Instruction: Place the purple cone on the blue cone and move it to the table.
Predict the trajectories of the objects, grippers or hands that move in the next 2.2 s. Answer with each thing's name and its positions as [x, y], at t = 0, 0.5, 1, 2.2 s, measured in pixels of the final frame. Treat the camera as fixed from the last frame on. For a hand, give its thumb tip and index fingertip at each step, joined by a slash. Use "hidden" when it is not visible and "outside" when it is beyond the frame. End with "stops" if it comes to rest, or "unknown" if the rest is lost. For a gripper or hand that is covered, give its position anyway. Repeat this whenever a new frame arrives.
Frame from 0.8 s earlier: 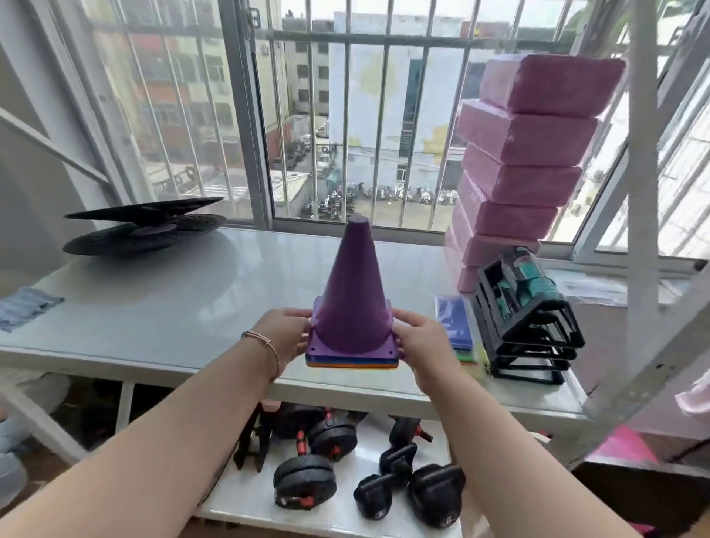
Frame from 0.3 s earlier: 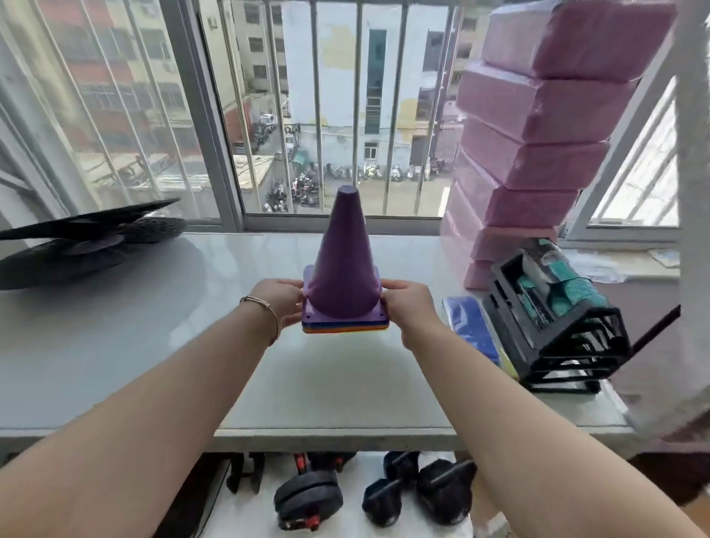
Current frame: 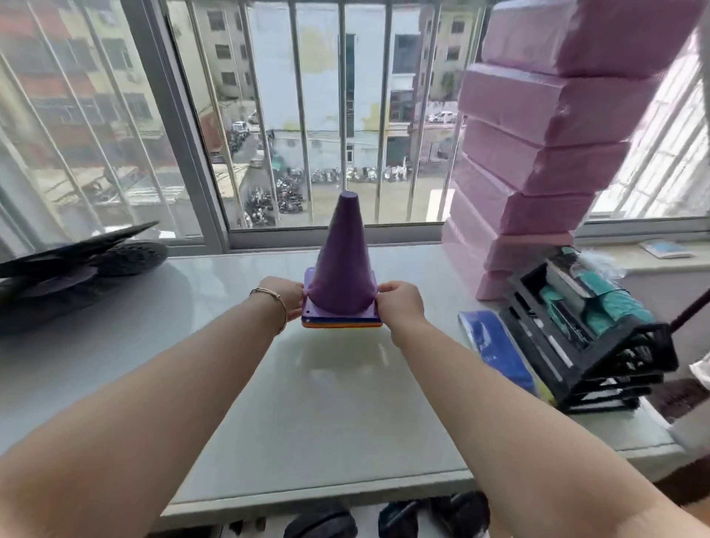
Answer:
stack of cones with purple one on top: [343, 268] [325, 259] [320, 247] [325, 243]
left hand: [303, 295]/[304, 288] [290, 292]/[303, 290] [287, 289]/[300, 282] [300, 281]/[310, 270]
right hand: [381, 303]/[368, 299] [363, 291]/[350, 286] [352, 279]/[337, 273] [356, 271]/[347, 268]

